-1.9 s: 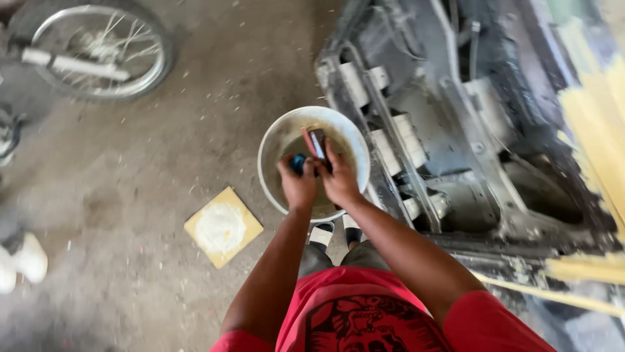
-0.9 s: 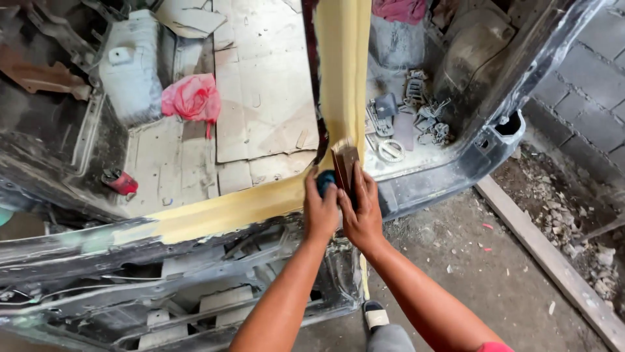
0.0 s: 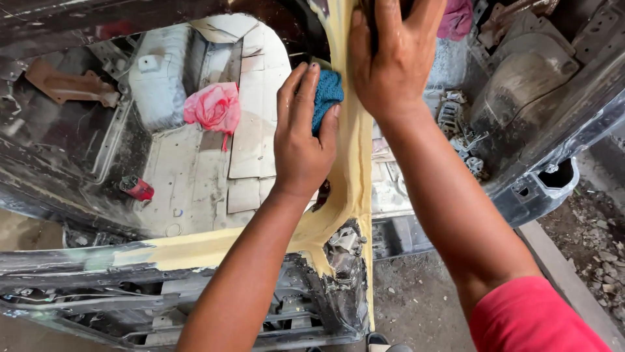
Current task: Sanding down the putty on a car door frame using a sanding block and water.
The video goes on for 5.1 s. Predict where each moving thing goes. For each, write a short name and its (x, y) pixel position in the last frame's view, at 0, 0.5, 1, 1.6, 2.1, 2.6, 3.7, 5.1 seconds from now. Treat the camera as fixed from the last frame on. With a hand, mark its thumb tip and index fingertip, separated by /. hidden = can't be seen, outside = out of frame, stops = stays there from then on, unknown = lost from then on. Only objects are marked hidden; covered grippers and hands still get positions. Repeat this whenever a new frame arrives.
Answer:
brown sanding block with sandpaper: (376, 12) (381, 35) (386, 57) (387, 37) (391, 16) (382, 14) (368, 45) (361, 2)
blue cloth: (326, 96) (326, 92) (330, 89) (326, 103) (327, 107) stops
left hand: (333, 106)/(314, 65) (334, 102)/(314, 63) (339, 103)/(318, 65) (335, 111)/(314, 77) (335, 116)/(317, 80) (336, 120)/(318, 83) stops

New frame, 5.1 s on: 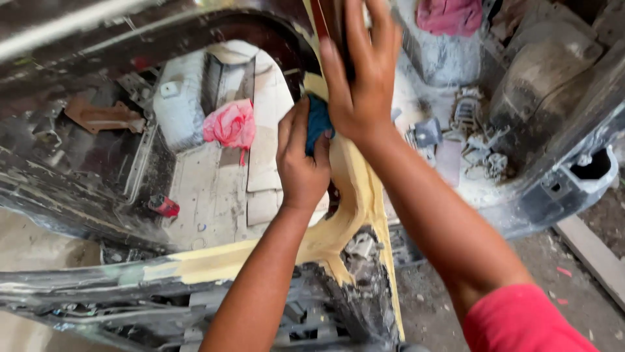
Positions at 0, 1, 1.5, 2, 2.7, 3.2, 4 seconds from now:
brown sanding block with sandpaper: (334, 24) (356, 34) (422, 206) (439, 229) (375, 26) (361, 24) (369, 42)
blue cloth: (318, 122) (330, 121) hidden hidden (341, 181) (337, 169) (332, 168)
left hand: (324, 134)/(306, 99) (332, 138)/(319, 99) unknown
right hand: (332, 62)/(353, 17) (346, 47)/(368, 8) (417, 225)/(431, 199) (437, 244)/(450, 217) (356, 42)/outside (350, 29)/outside (350, 76)/(367, 33)

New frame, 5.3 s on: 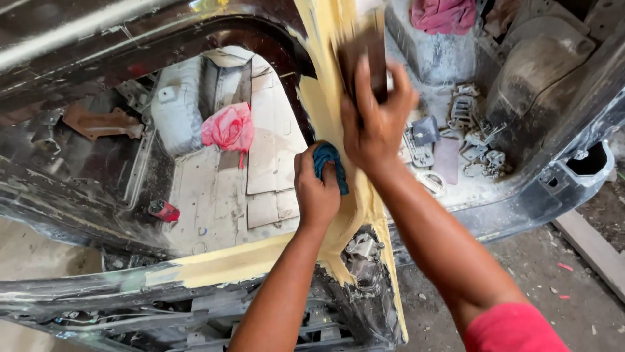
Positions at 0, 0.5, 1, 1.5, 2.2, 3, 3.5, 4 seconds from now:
brown sanding block with sandpaper: (363, 64) (365, 23) (373, 29) (349, 22) (374, 99) (367, 35) (420, 210) (424, 232)
blue cloth: (329, 164) (330, 168) (332, 168) (335, 169) (335, 167) (334, 171) (363, 49) hidden
left hand: (327, 164)/(319, 145) (328, 165)/(320, 146) (331, 166)/(324, 147) (333, 168)/(327, 148) (334, 165)/(329, 147) (329, 161)/(323, 142) (346, 68)/(351, 52) unknown
right hand: (347, 99)/(362, 62) (349, 57)/(358, 14) (346, 41)/(358, 2) (337, 21)/outside (363, 134)/(373, 103) (357, 79)/(367, 36) (408, 228)/(421, 199) (418, 244)/(434, 216)

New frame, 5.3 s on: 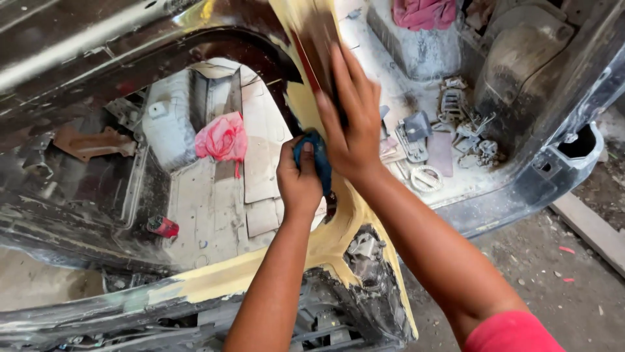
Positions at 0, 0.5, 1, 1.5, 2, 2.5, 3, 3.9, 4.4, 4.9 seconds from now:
brown sanding block with sandpaper: (320, 59) (321, 72) (326, 98) (335, 120) (329, 116) (345, 92) (329, 27) (327, 29) (328, 21) (327, 40)
right hand: (323, 93)/(336, 49) (319, 104)/(334, 65) (322, 119)/(335, 81) (330, 136)/(342, 100) (326, 136)/(336, 99) (335, 121)/(339, 91) (311, 56)/(314, 15) (315, 61)/(315, 26) (308, 49)/(309, 22) (324, 78)/(325, 38)

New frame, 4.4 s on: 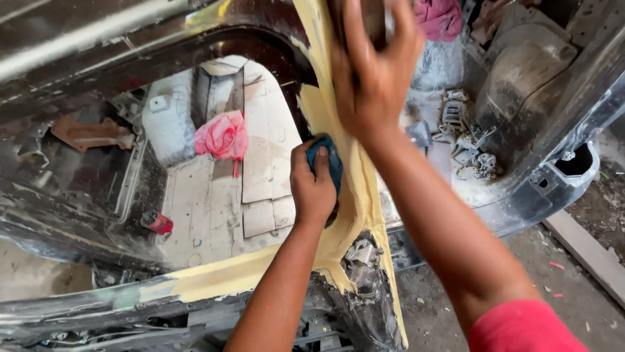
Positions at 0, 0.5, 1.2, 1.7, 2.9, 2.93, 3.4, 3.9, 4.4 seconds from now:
brown sanding block with sandpaper: (363, 22) (360, 41) (358, 13) (361, 64) (366, 56) (364, 66) (350, 46) (348, 43) (347, 40)
blue cloth: (326, 160) (326, 153) (325, 154) (324, 150) stops
right hand: (338, 49)/(344, 22) (351, 79)/(360, 39) (335, 20)/outside (356, 91)/(359, 54) (352, 88)/(356, 49) (354, 100)/(360, 64) (346, 53)/(346, 27) unknown

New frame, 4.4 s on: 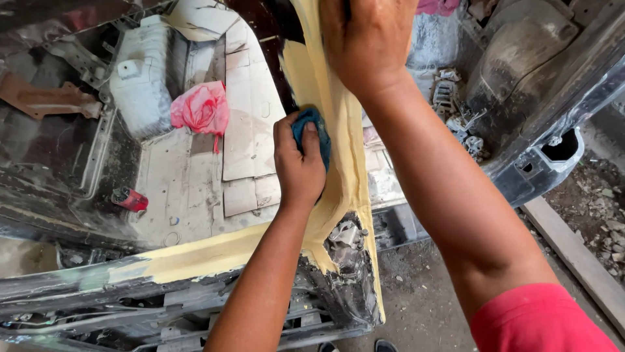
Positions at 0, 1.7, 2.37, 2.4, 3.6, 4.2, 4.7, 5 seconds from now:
brown sanding block with sandpaper: (347, 8) (399, 195) (417, 200) (417, 197) (382, 152) (370, 68) (366, 55) (372, 11)
blue cloth: (312, 131) hidden (314, 70) (324, 105) (358, 185) (313, 151) (317, 151) (319, 153)
right hand: (343, 17)/outside (390, 200)/(410, 169) (437, 188)/(421, 163) (438, 184)/(422, 159) (388, 153)/(396, 107) (357, 103)/(377, 61) (350, 75)/(369, 29) (347, 33)/outside

